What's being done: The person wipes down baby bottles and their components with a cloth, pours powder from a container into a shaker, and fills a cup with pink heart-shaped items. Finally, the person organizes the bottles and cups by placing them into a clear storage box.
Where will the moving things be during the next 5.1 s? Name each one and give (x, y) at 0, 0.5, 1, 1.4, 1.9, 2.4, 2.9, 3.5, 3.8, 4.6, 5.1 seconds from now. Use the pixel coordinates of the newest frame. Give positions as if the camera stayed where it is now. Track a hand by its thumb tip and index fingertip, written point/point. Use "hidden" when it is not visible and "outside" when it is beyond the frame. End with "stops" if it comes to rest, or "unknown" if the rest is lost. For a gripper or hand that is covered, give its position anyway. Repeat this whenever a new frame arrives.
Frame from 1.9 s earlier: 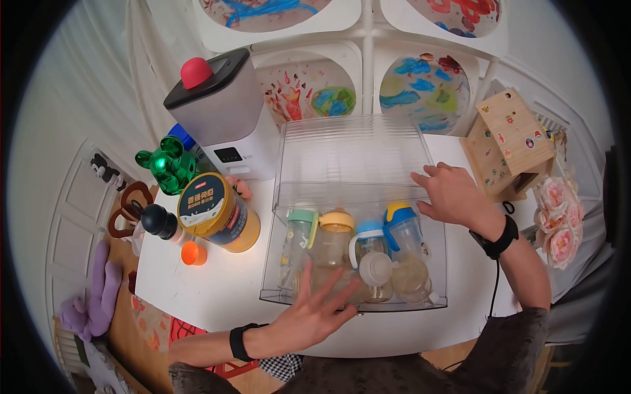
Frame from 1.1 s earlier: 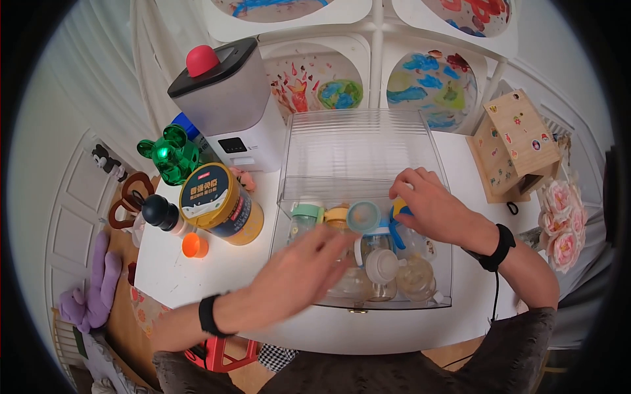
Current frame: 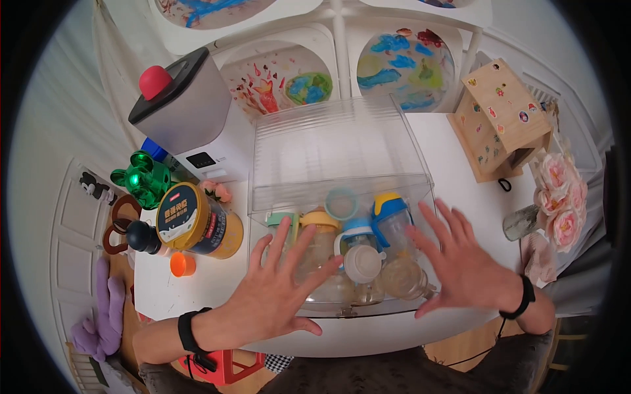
clear storage box drawer with gold knob: (343, 264) (348, 250) (339, 202) (338, 200) (339, 197) (341, 205) stops
clear lidless baby bottle: (325, 290) (325, 290) (325, 290) (325, 290) (325, 290) (304, 221) (303, 223) (307, 230) (309, 230) (265, 215) (299, 228)
left hand: (316, 330)/(333, 260) (337, 299)/(351, 247) (323, 247)/(312, 184) (326, 244)/(307, 191) (324, 239)/(303, 192) (351, 254)/(347, 233) (334, 248)/(331, 230) (288, 230)/(286, 216) (290, 220)/(284, 219) (249, 224)/(238, 196) (290, 242)/(276, 218)
right hand: (421, 313)/(415, 229) (417, 231)/(414, 180) (405, 231)/(414, 184) (392, 213)/(412, 179) (390, 207)/(406, 179) (383, 222)/(404, 196) (384, 204)/(393, 206) (388, 205)/(397, 204) (389, 212)/(395, 185) (334, 236)/(333, 235) (383, 222)/(377, 211)

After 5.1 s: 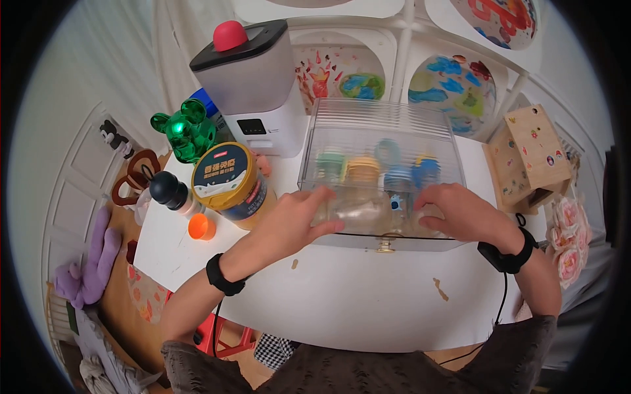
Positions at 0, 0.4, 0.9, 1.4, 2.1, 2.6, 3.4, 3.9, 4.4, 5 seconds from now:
clear lidless baby bottle: (353, 210) (356, 212) (363, 213) (368, 210) hidden hidden hidden hidden (377, 214) (351, 208)
left hand: (342, 222)/(331, 197) (342, 224)/(334, 199) (350, 231)/(338, 201) (398, 248)/(408, 213) (393, 218)/(397, 208) (386, 240)/(399, 217) (387, 218)/(391, 203) (380, 218)/(406, 203) (374, 229)/(402, 209) (317, 217)/(341, 190)
right hand: (426, 222)/(422, 211) (427, 231)/(425, 212) (428, 231)/(434, 208) (435, 234)/(438, 209) (434, 238)/(431, 201) (434, 231)/(429, 204) (438, 228)/(428, 207) (434, 230)/(426, 212) (428, 223)/(433, 213) (442, 212)/(446, 200)

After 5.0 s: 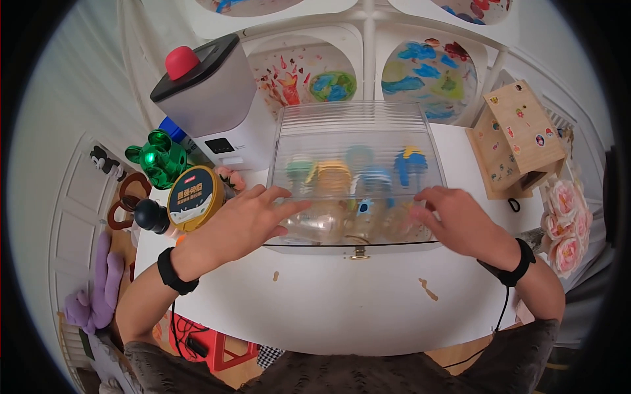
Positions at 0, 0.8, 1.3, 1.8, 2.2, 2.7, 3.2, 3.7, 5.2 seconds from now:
clear storage box drawer with gold knob: (357, 207) (357, 206) (357, 201) (359, 199) (360, 200) (361, 204) (351, 218) (351, 218) (344, 224)
clear lidless baby bottle: (315, 221) (345, 221) (345, 216) (346, 216) (342, 220) (339, 220) (330, 223) (336, 237) (328, 235)
left hand: (282, 233)/(302, 204) (319, 234)/(336, 198) (344, 261)/(365, 206) (351, 247)/(374, 210) (342, 249)/(365, 210) (340, 255)/(355, 194) (314, 261)/(322, 202) (323, 278)/(326, 221) (321, 275)/(318, 257)
right hand: (413, 215)/(420, 201) (402, 260)/(412, 196) (402, 242)/(409, 195) (402, 241)/(410, 194) (399, 249)/(405, 205) (380, 255)/(387, 206) (376, 250)/(380, 235) (372, 267)/(390, 232) (363, 252)/(360, 220)

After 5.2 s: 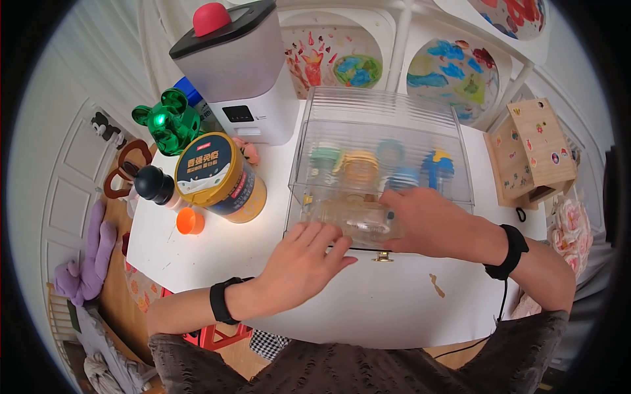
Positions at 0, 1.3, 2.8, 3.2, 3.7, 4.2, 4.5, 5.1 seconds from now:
clear storage box drawer with gold knob: (381, 210) (375, 247) stops
white bottle lid with nipple and straw: hidden (344, 269) (333, 245) (340, 228) (333, 223) (332, 218) (377, 218) (450, 225)
clear lidless baby bottle: (355, 221) (357, 220) (389, 272) (358, 266) (350, 264) (350, 260) (359, 266) (350, 264)
left hand: (344, 262)/(344, 242) (329, 228)/(329, 212) (305, 233)/(312, 228) (322, 227)/(317, 215) (319, 222)/(314, 212) (316, 217)/(310, 208) (350, 216)/(344, 207) (352, 277)/(408, 267)
right hand: (391, 241)/(390, 208) (417, 254)/(418, 209) (414, 297)/(407, 252) (377, 283)/(380, 249) (354, 282)/(358, 249) (356, 278)/(378, 265) (384, 254)/(394, 189) (443, 242)/(432, 199)

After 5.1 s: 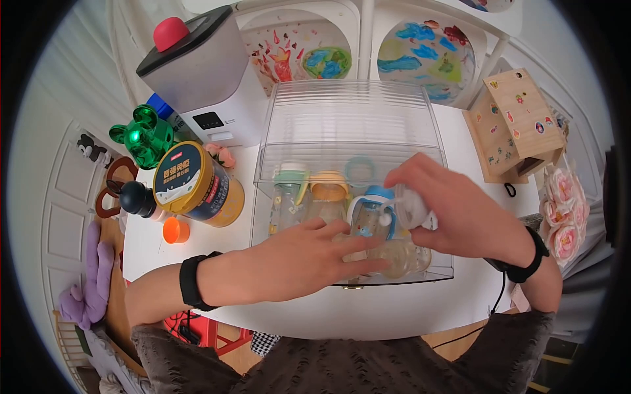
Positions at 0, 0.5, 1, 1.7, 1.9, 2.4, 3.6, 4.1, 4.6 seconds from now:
clear storage box drawer with gold knob: (351, 234) (351, 234) (351, 234) (351, 234) (349, 230) (349, 189) (349, 184) (348, 172) (349, 159)
white bottle lid with nipple and straw: (409, 207) (364, 219) (360, 193) stops
left hand: (327, 270)/(382, 255) (309, 276)/(308, 236) (320, 257)/(298, 241) (319, 243)/(319, 167) (302, 289)/(330, 189) (321, 234)/(329, 175) (336, 183)/(357, 154) (333, 187)/(359, 157) (335, 178)/(359, 153)
right hand: (416, 226)/(395, 182) (378, 238)/(364, 204) (404, 260)/(405, 215) (419, 283)/(410, 195) (420, 273)/(410, 191) (408, 235)/(406, 193) (403, 231)/(411, 191) (401, 219)/(400, 184) (397, 206)/(403, 172)

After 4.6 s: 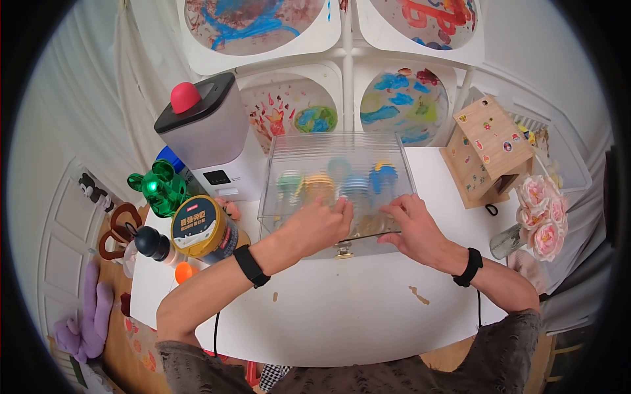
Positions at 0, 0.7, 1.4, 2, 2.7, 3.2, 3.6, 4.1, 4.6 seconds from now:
clear lidless baby bottle: hidden (297, 228) (307, 232) (316, 228) stops
left hand: (329, 223)/(347, 201) (296, 229)/(293, 212) (299, 237)/(290, 224) (303, 230)/(290, 220) (303, 231)/(290, 216) (305, 225)/(293, 205) (305, 233)/(291, 212) (319, 252)/(298, 209) (313, 246)/(296, 209)
right hand: (382, 240)/(384, 212) (380, 253)/(382, 218) (379, 252)/(383, 217) (358, 241)/(365, 220) (369, 233)/(369, 221) (364, 222)/(366, 207) (335, 257)/(349, 214) (335, 246)/(347, 213) (335, 241)/(345, 210)

